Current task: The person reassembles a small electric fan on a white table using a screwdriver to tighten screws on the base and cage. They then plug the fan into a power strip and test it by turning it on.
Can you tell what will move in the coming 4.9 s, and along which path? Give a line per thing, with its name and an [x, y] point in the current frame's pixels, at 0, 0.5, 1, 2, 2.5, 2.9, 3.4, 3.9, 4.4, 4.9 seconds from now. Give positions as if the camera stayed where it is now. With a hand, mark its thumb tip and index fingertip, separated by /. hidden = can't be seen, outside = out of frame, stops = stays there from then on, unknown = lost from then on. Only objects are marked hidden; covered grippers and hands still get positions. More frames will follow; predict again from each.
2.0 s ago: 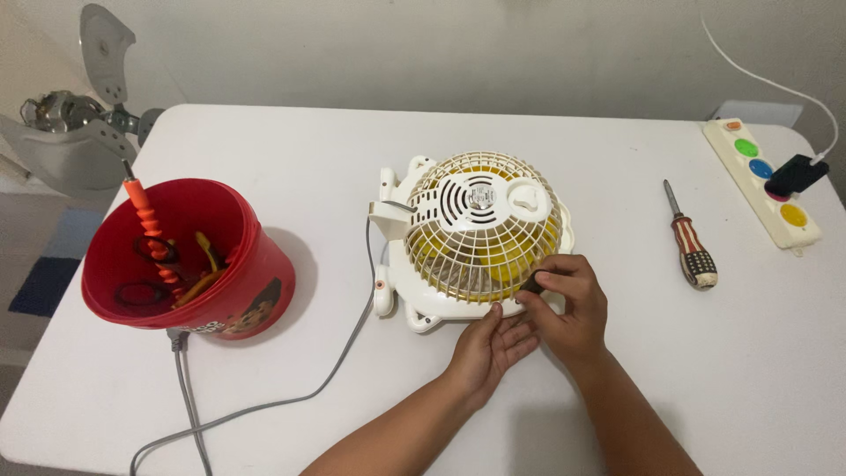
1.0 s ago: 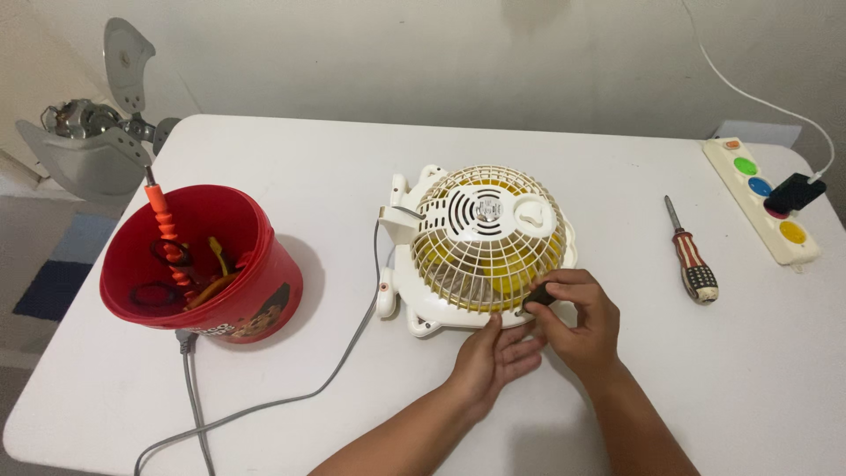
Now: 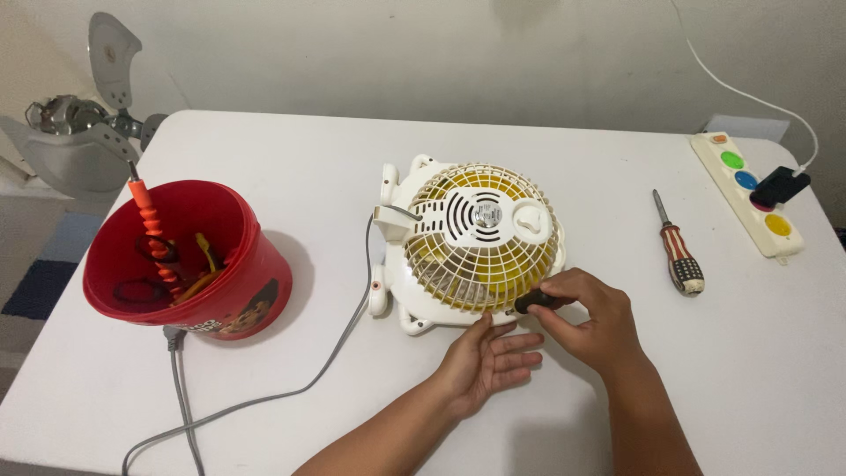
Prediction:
left hand: [485, 314]/[519, 324] [483, 316]/[521, 326] [481, 315]/[521, 324] [520, 346]/[521, 341] [540, 338]/[528, 291] [532, 324]/[532, 293] [544, 329]/[539, 296] [527, 311]/[544, 288] [539, 321]/[528, 283] [523, 308]/[538, 286]
right hand: [532, 308]/[546, 285] [506, 309]/[524, 289] [518, 303]/[517, 284] [501, 311]/[516, 296] [495, 307]/[519, 294] [515, 324]/[515, 284] [505, 328]/[521, 292] [538, 318]/[534, 265] [509, 320]/[521, 287] [527, 313]/[545, 261]

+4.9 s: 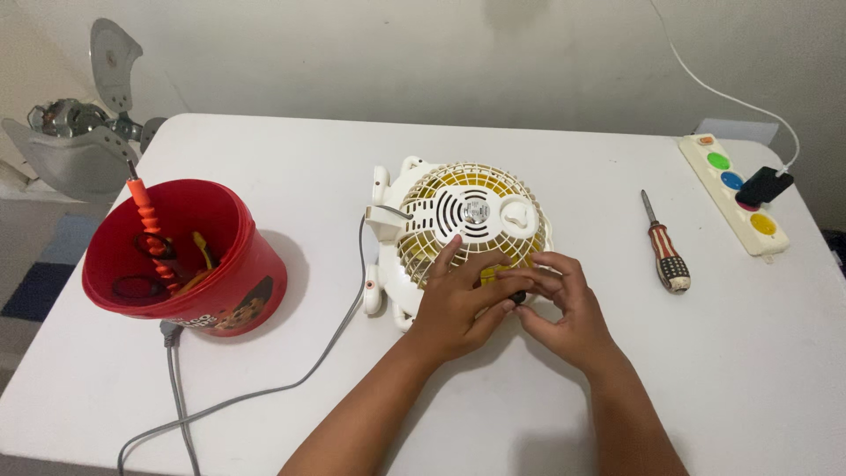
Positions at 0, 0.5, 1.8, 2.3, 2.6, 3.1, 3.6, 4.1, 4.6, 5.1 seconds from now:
small black and yellow screwdriver: [517, 297] [514, 298] [521, 291] hidden hidden hidden hidden [497, 265] [448, 303] [430, 311]
left hand: [511, 303]/[524, 281] [523, 313]/[509, 281] [462, 273]/[479, 245] [459, 275]/[458, 229] [449, 269]/[454, 226] [446, 267]/[450, 227] [436, 275]/[442, 238] [416, 346]/[405, 306] [407, 346]/[401, 328] [406, 345]/[398, 329]
right hand: [515, 308]/[532, 256] [498, 310]/[511, 282] [501, 299]/[516, 279] [533, 311]/[518, 295] [522, 305]/[527, 303] [505, 304]/[521, 306] [491, 299]/[521, 300] [473, 285]/[499, 275] [437, 310]/[446, 294] [420, 317]/[427, 301]

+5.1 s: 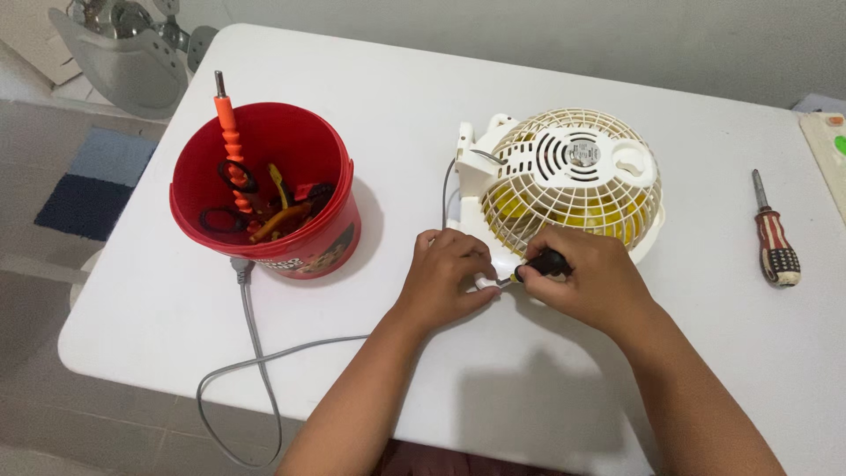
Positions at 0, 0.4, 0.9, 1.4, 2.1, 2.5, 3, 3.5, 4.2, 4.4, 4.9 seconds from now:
small black and yellow screwdriver: [537, 267] [534, 267] [504, 270] [506, 267] [510, 269] [516, 267] [510, 272] [509, 271] [510, 269] [502, 272] [511, 275]
left hand: [495, 299]/[490, 282] [495, 296]/[490, 283] [489, 299]/[489, 273] [492, 295]/[490, 280] [490, 298]/[489, 279] [492, 297]/[490, 279] [492, 297]/[493, 278] [493, 298]/[491, 278] [505, 290]/[498, 263] [497, 285]/[501, 263] [512, 292]/[505, 266]
right hand: [526, 272]/[534, 257] [521, 272]/[531, 254] [485, 279]/[487, 244] [494, 276]/[496, 249] [516, 276]/[514, 260] [511, 277]/[525, 258] [512, 281]/[519, 266] [513, 277]/[511, 260] [498, 293]/[517, 253] [521, 279]/[505, 256] [488, 288]/[506, 258]

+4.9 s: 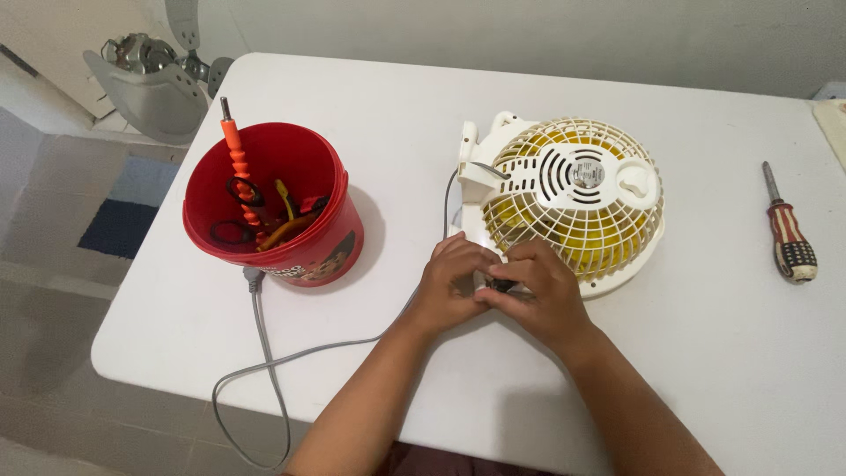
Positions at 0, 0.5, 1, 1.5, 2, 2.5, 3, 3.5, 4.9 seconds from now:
right hand: [480, 296]/[494, 266] [481, 294]/[492, 269] [505, 300]/[491, 275] [472, 273]/[511, 268] [507, 293]/[493, 274] [462, 279]/[507, 271] [498, 292]/[488, 262] [472, 274]/[498, 258] [494, 292]/[495, 265]

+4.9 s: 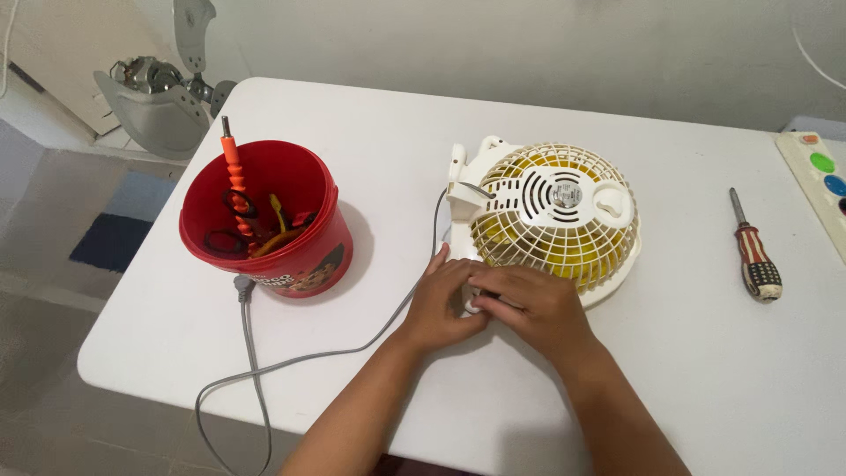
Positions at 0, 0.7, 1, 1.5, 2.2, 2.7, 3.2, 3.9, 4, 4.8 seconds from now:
left hand: [487, 313]/[489, 278] [472, 310]/[486, 281] [449, 280]/[452, 259] [451, 287]/[451, 259] [450, 285]/[447, 256] [446, 284]/[447, 257] [451, 285]/[450, 257] [452, 287]/[451, 259] stops
right hand: [476, 303]/[477, 277] [480, 308]/[467, 278] [476, 301]/[485, 277] [470, 312]/[454, 283] [455, 320]/[440, 287] [464, 309]/[472, 290] [472, 310]/[449, 283] [487, 304]/[464, 266] [485, 305]/[462, 267] [481, 313]/[470, 286]

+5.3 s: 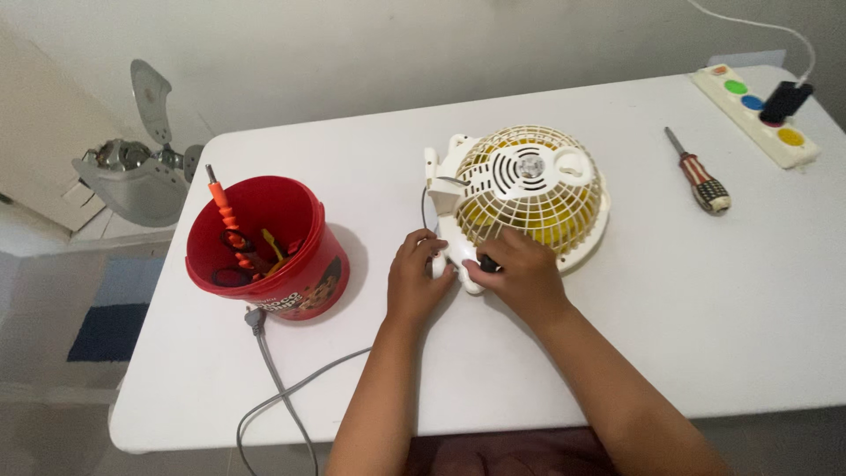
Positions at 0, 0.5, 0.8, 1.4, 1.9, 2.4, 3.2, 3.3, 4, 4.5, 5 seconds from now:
small black and yellow screwdriver: [488, 263] [487, 265] [471, 242] [762, 165] [735, 181] [540, 262] [242, 195] [270, 207] hidden hidden hidden
screwdriver with American flag handle: [695, 172] [695, 172] [695, 172] [695, 172] [696, 180] [495, 264] [227, 190] [259, 197] [268, 167] [285, 235] [285, 235]
left hand: [452, 270]/[443, 248] [456, 272]/[446, 251] [457, 274]/[447, 256] [450, 275]/[443, 255] [483, 270]/[480, 248] [524, 262]/[521, 238] [238, 171]/[245, 171] [271, 186]/[273, 186] [278, 178]/[229, 156] [415, 227]/[382, 195] [426, 191]/[420, 180]
right hand: [467, 264]/[482, 253] [465, 265]/[491, 253] [445, 243]/[477, 237] [753, 170]/[741, 182] [690, 196]/[713, 194] [518, 305]/[521, 266] [432, 351]/[419, 317] [434, 345]/[423, 322] [494, 285]/[486, 261] [603, 184]/[591, 176] [631, 186]/[624, 155]

